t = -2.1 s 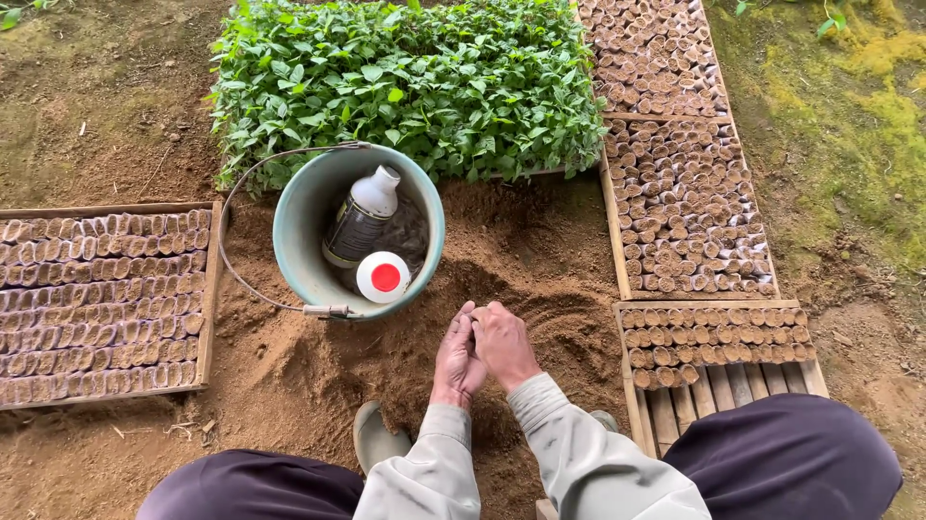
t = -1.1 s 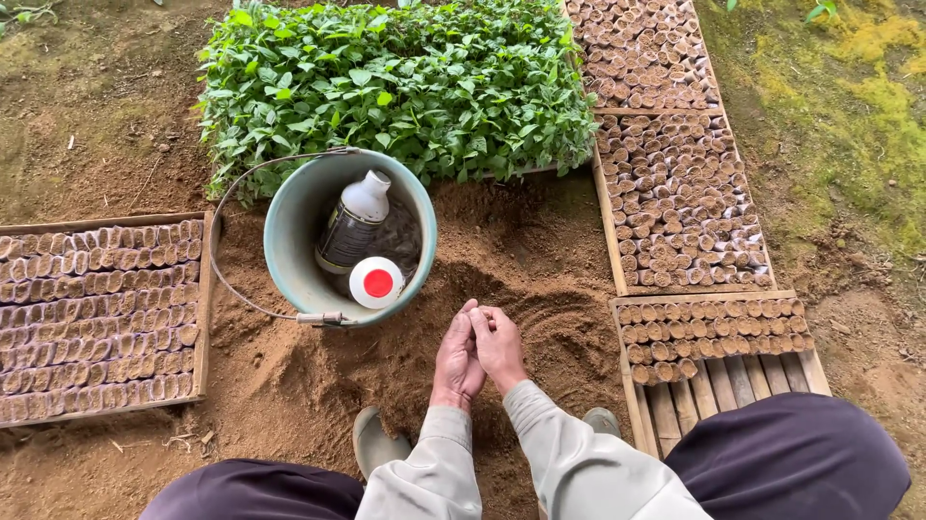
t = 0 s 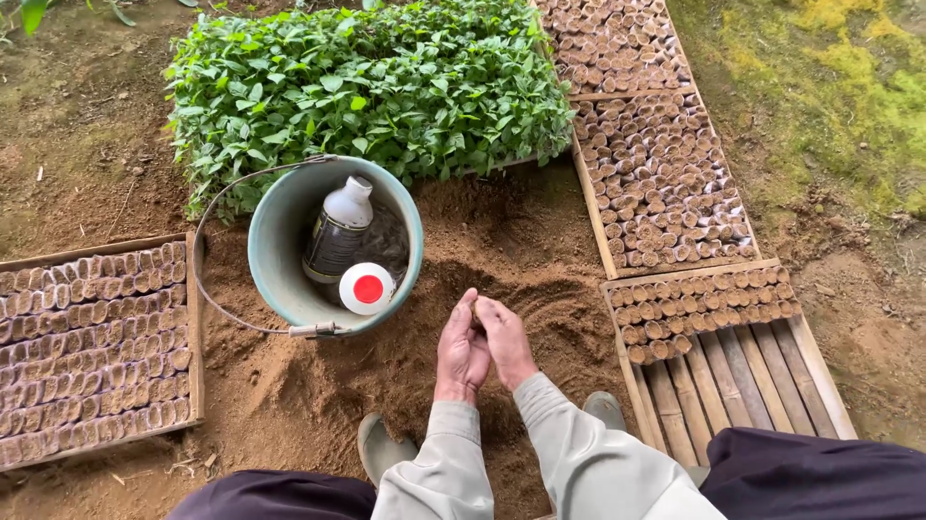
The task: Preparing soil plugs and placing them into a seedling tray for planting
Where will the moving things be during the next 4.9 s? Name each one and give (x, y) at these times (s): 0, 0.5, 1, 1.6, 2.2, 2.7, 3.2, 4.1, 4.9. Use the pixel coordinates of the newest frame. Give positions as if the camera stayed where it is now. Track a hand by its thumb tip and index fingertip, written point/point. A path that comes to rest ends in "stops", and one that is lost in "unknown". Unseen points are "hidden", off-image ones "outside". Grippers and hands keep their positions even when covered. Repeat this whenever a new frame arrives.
soil plug in plastic sleeve: (475, 316) (488, 313) (513, 331) (576, 341) (730, 346) (722, 332) (722, 339) (721, 342) (710, 347)
left hand: (463, 307)/(470, 292) (464, 302)/(484, 292) (472, 306)/(524, 312) (547, 318)/(580, 339) (670, 356)/(646, 364) (651, 370)/(633, 370) (646, 376)/(643, 384) (636, 377)/(636, 390) (479, 369)/(494, 377)
right hand: (483, 307)/(486, 300) (502, 307)/(506, 300) (520, 323)/(524, 316) (582, 335)/(586, 330) (720, 346)/(716, 342) (707, 334)/(708, 333) (702, 335)/(704, 335) (717, 341)/(707, 340) (530, 340)/(525, 334)

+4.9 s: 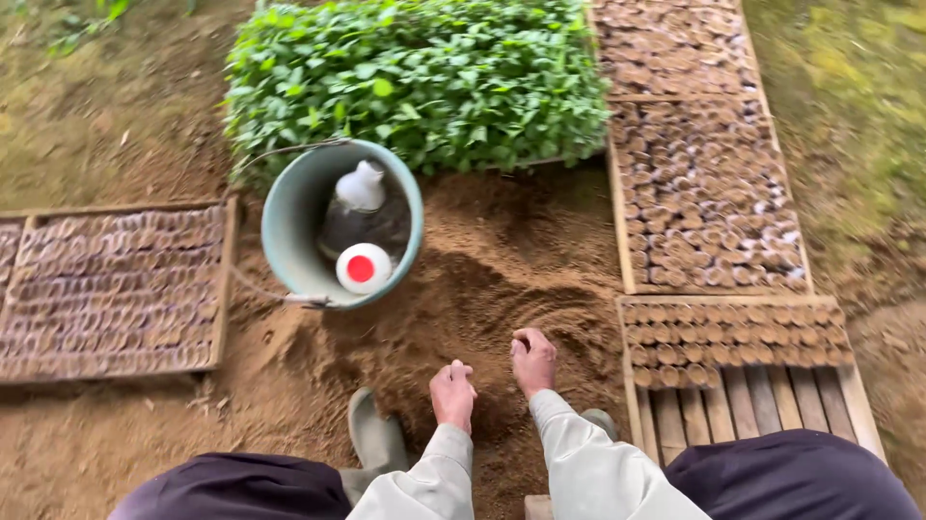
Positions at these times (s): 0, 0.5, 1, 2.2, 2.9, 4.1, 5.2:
small plastic plug sleeve: hidden hidden hidden (507, 314) (491, 335) (497, 351) (512, 356)
left hand: (458, 363)/(472, 373) (422, 336)/(427, 338) (406, 326)/(410, 324) (499, 313)/(500, 320) (489, 339)/(484, 337) (486, 351)/(493, 355) (490, 352)/(490, 355)
right hand: (517, 343)/(514, 336) (414, 237)/(414, 233) (393, 216)/(399, 221) (520, 316)/(512, 329) (495, 330)/(497, 330) (503, 355)/(507, 346) (519, 349)/(516, 351)

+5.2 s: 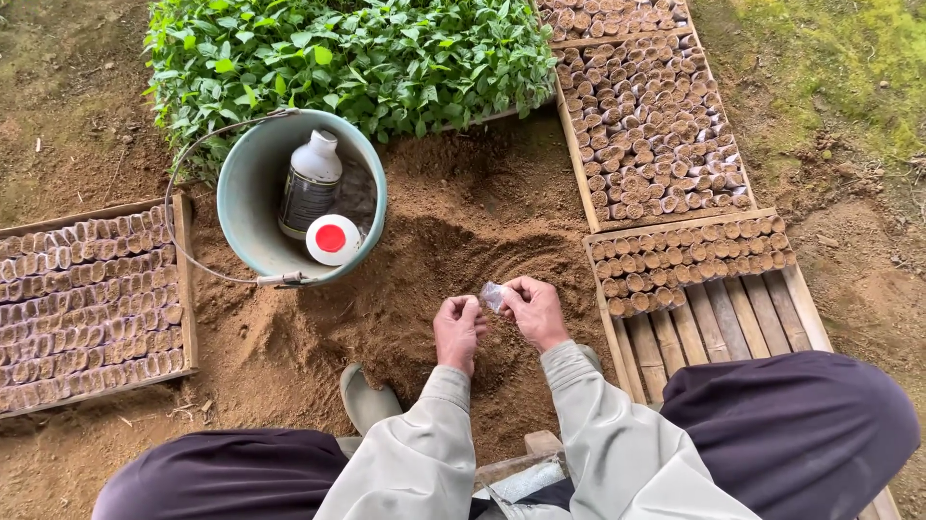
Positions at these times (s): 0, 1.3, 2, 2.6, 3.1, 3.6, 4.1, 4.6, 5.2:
small plastic plug sleeve: (493, 296) (483, 301) (456, 307) (438, 305) (448, 302) (457, 305) stops
left hand: (472, 297)/(473, 300) (476, 306)/(473, 301) (450, 313)/(449, 313) (431, 311)/(434, 310) (445, 308)/(446, 307) (453, 309)/(454, 306) (459, 307)/(461, 305) (464, 307)/(466, 305) (456, 301)/(465, 295)
right hand: (500, 288)/(497, 291) (492, 301)/(491, 302) (486, 292)/(488, 291) (476, 326)/(479, 324) (461, 301)/(457, 297) (469, 296)/(461, 294) (473, 295)/(466, 290) (471, 313)/(466, 310) (468, 320)/(466, 318)

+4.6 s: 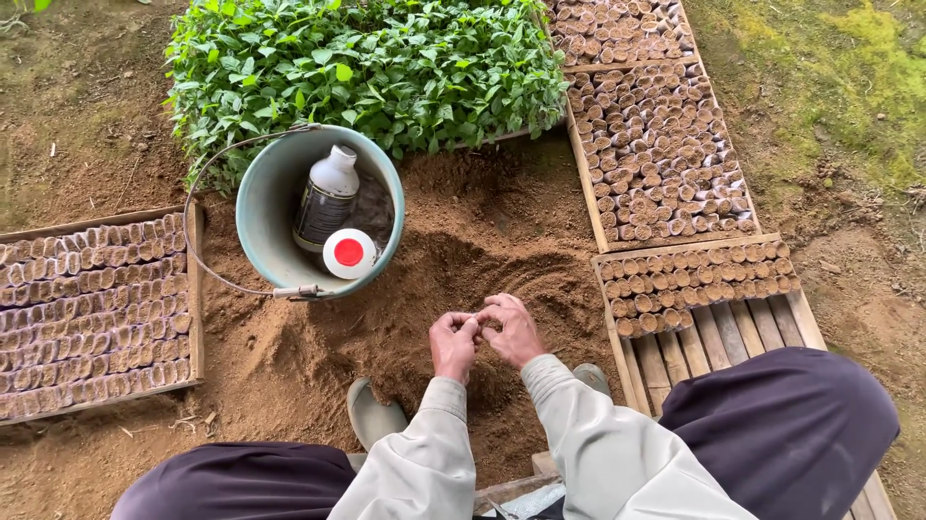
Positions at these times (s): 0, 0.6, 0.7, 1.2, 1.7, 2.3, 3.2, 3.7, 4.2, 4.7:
small plastic plug sleeve: (473, 324) (473, 321) (470, 322) (471, 317) (462, 319) (451, 315) (461, 309) stops
left hand: (474, 320)/(476, 319) (466, 315)/(474, 308) (461, 312)/(468, 306) (459, 310)/(466, 300) (455, 316)/(460, 310) (439, 308)/(445, 300) (448, 304)/(451, 295) stops
right hand: (481, 327)/(476, 324) (478, 333)/(476, 332) (478, 334)/(477, 332) (471, 334)/(476, 330) (483, 302)/(483, 299) (481, 341)/(478, 336) (472, 297)/(467, 296) (476, 295)/(468, 295) (476, 296)/(467, 296) (472, 302)/(461, 295)

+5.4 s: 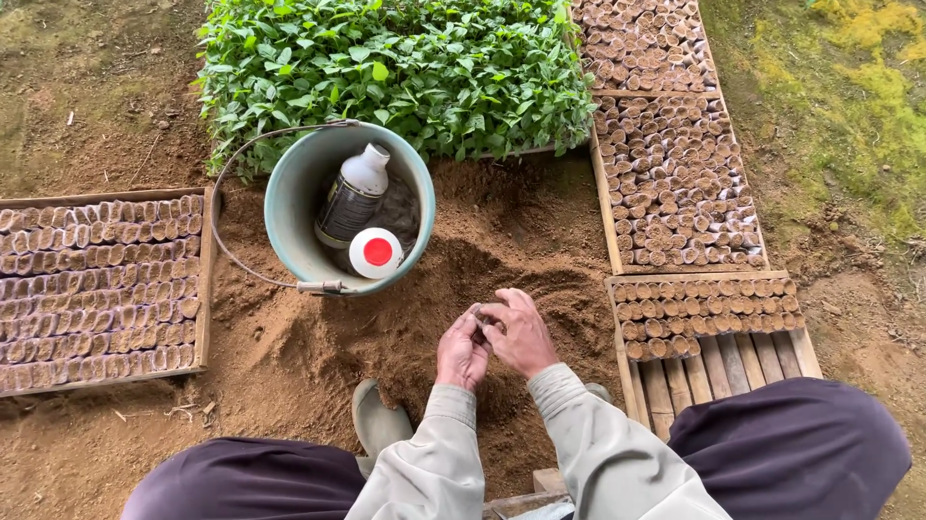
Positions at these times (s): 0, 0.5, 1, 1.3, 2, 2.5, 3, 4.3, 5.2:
left hand: (470, 315)/(476, 305) (471, 314)/(474, 309) (462, 315)/(468, 313) (459, 311)/(465, 301) (457, 308)/(465, 297) (466, 308)/(472, 298) (466, 307)/(471, 296) (470, 307)/(480, 300) (454, 305)/(466, 298)
right hand: (488, 327)/(482, 312) (486, 324)/(483, 322) (492, 304)/(488, 302) (482, 334)/(493, 329) (500, 315)/(499, 308) (493, 299)/(489, 293) (494, 300)/(485, 296) (491, 323)/(481, 307) (483, 349)/(489, 350)

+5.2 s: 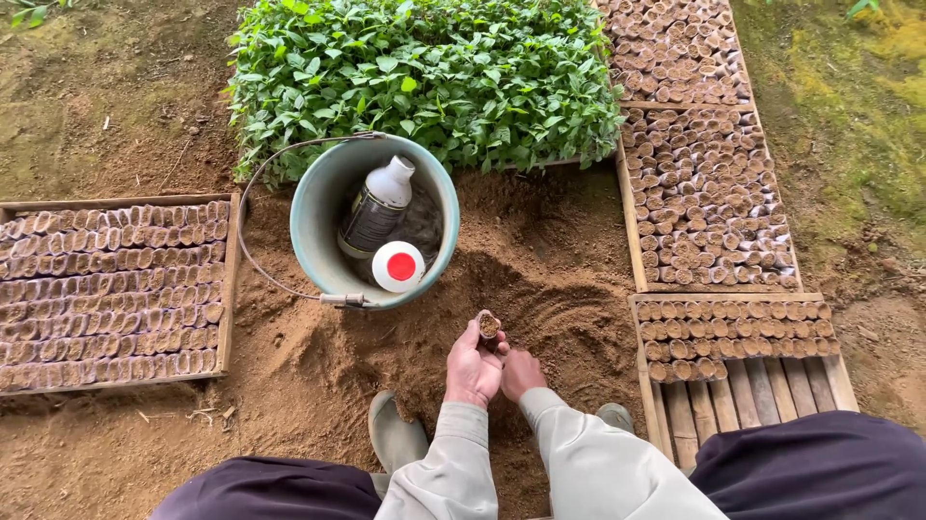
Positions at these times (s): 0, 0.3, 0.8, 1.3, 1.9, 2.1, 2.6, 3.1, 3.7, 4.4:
right hand: (501, 366)/(508, 367) (513, 341)/(515, 336) (512, 315)/(506, 308) (512, 316)/(503, 309) (519, 312)/(513, 300) (509, 311)/(505, 305) (498, 310)/(498, 307) (504, 347)/(513, 344) (519, 339)/(519, 329) (515, 310)/(514, 303)

